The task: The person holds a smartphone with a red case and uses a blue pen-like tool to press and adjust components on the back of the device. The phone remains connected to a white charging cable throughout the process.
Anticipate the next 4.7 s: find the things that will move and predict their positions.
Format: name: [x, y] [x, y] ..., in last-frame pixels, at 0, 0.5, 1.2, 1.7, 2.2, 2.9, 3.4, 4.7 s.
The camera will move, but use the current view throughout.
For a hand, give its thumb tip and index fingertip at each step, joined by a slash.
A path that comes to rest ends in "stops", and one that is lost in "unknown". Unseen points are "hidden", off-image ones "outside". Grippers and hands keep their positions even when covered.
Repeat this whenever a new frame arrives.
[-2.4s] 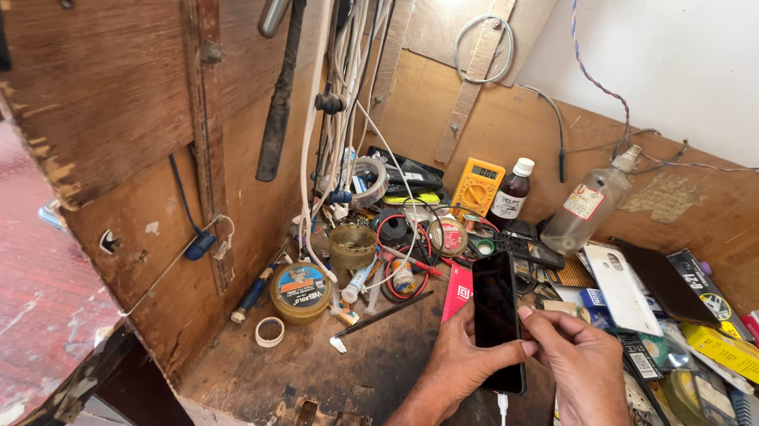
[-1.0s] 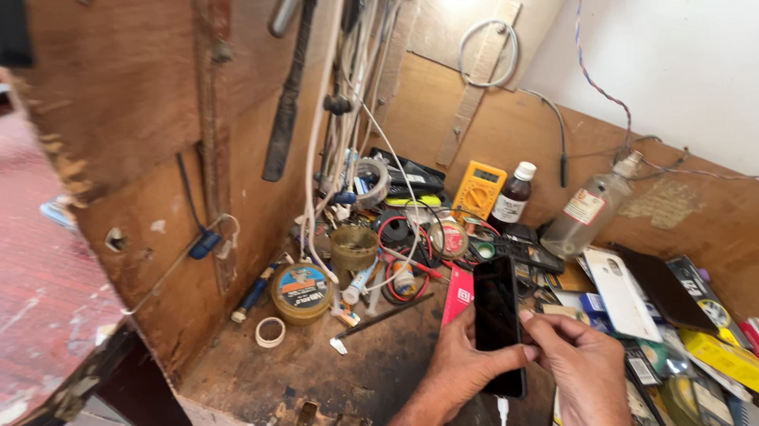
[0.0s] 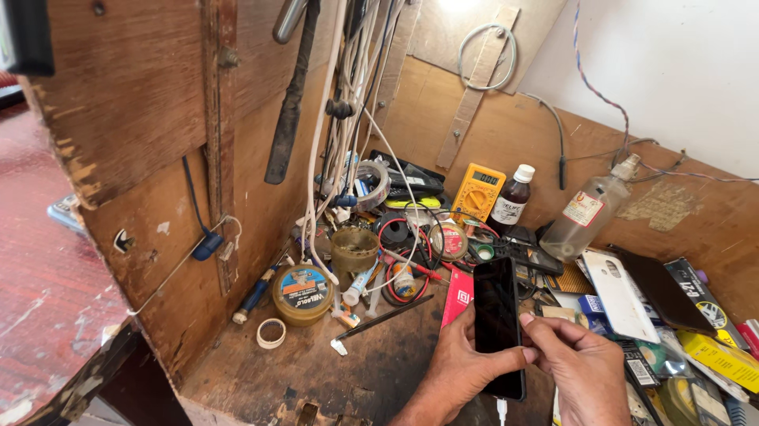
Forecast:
black smartphone: [498, 327] [500, 327] [499, 327] [498, 328] [498, 329] [501, 330] [497, 328] [512, 332]
right hand: [532, 319]/[526, 323] [535, 323]/[527, 322] [534, 322]/[529, 324] [534, 322]/[530, 324] [534, 323]/[528, 325] [547, 323]/[537, 322] [550, 331]/[534, 336] [525, 312]/[522, 310]

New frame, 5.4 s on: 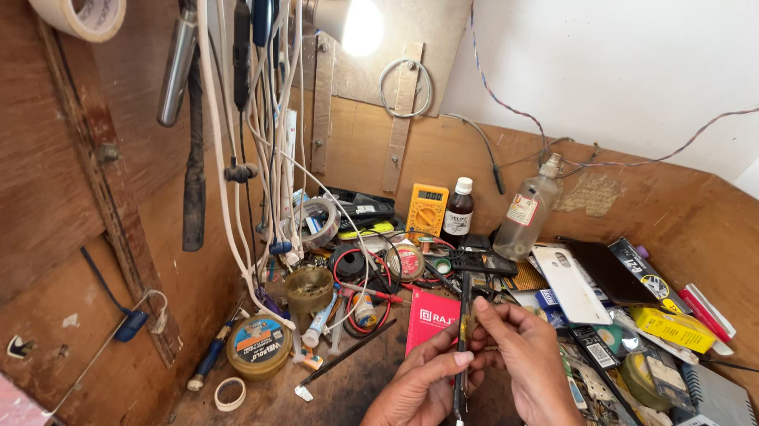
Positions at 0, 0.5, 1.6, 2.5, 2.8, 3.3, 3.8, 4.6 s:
black smartphone: [464, 343] [447, 347] [443, 342] [449, 335] [452, 338] [450, 331] [461, 338] [460, 339]
white charging cable: [459, 422] [438, 413] [441, 419] [469, 424] stops
left hand: [466, 357]/[479, 324] [423, 318]/[459, 319] [399, 311]/[455, 314] [423, 328]/[438, 302] [426, 326]/[440, 301] [463, 345]/[435, 298] [474, 353]/[443, 302] [477, 355]/[448, 303]
right hand: [484, 305]/[480, 323] [472, 338]/[470, 307] [498, 353]/[487, 346] [452, 380]/[461, 346] [455, 381]/[462, 347] [461, 383]/[463, 345] [478, 326]/[472, 321] [478, 329]/[476, 323]

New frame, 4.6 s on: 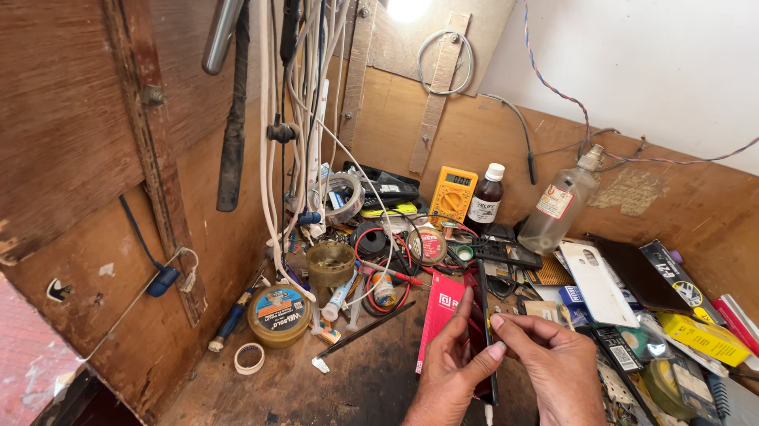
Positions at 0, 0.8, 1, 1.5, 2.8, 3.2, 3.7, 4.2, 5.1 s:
black smartphone: [482, 331] [482, 331] [481, 330] [481, 330] [478, 330] [475, 328] [475, 328] [471, 331] [455, 330]
white charging cable: [489, 415] [489, 416] [487, 416] [488, 418] [486, 417] [487, 417] [487, 418] [485, 419] [454, 398]
left hand: [500, 350]/[471, 294] [500, 351]/[471, 294] [498, 350]/[471, 294] [499, 349]/[470, 294] [497, 348]/[468, 293] [493, 345]/[466, 292] [491, 344]/[464, 294] [481, 340]/[462, 298] [464, 321]/[466, 312]
right hand: [501, 324]/[499, 317] [502, 324]/[497, 319] [500, 323]/[496, 320] [499, 323]/[496, 319] [494, 320]/[492, 320] [491, 319]/[488, 318] [517, 333]/[513, 295] [539, 334]/[525, 300] [549, 355]/[528, 338]

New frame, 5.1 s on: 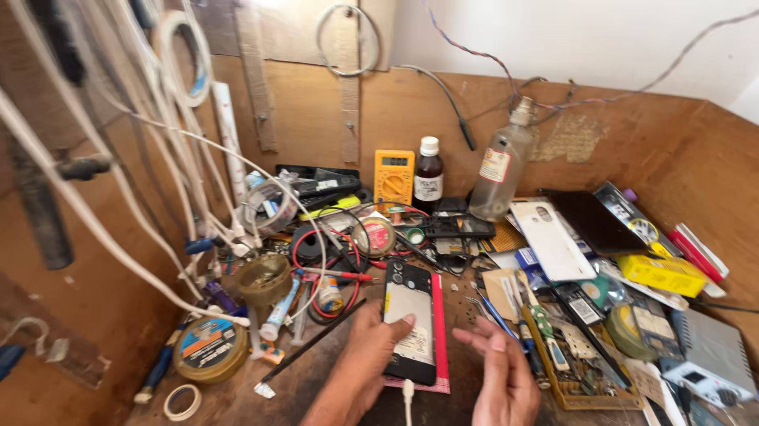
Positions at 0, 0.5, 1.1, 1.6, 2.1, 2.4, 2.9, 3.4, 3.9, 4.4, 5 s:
black smartphone: [410, 323] [414, 327] [416, 328] [422, 330] [425, 328] [424, 329] [421, 328] stops
left hand: [414, 316]/[417, 304] [418, 322]/[398, 302] [389, 337]/[381, 292] [406, 337]/[393, 297] [386, 325]/[392, 299] [379, 328]/[391, 301] [388, 332]/[389, 298] [386, 333]/[385, 293] [369, 331]/[375, 292] [368, 326]/[374, 293] [371, 329]/[380, 297]
right hand: [501, 338]/[483, 320] [465, 345]/[463, 327] [456, 351]/[466, 322] [469, 348]/[475, 325] [484, 327]/[491, 325] [482, 326]/[489, 331] [479, 321]/[478, 316] [455, 334]/[456, 334] [440, 340]/[442, 341] [430, 356]/[429, 351] [422, 361]/[421, 349]

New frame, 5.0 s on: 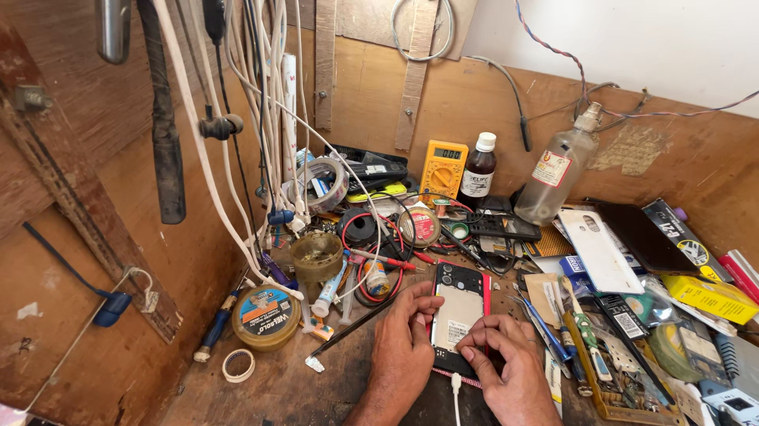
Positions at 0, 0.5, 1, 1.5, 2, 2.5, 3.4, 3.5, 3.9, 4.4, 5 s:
blue pen-like screwdriver: [544, 331] [544, 331] [544, 331] [544, 331] [547, 330] [570, 315] [554, 345] [536, 347] [517, 348] [511, 350] [507, 351]
left hand: [419, 317]/[429, 287] [419, 317]/[427, 287] [418, 317]/[427, 286] [427, 320]/[431, 288] [433, 325]/[436, 288] [435, 326]/[436, 289] [442, 335]/[444, 293] stops
right hand: [465, 353]/[464, 341] [474, 350]/[467, 344] [465, 350]/[467, 347] [514, 332]/[514, 329] [551, 345]/[572, 344] [574, 335]/[588, 349] [551, 338]/[573, 327] [536, 342]/[561, 326] [510, 346]/[548, 316] [507, 349]/[541, 319] [501, 348]/[535, 319]

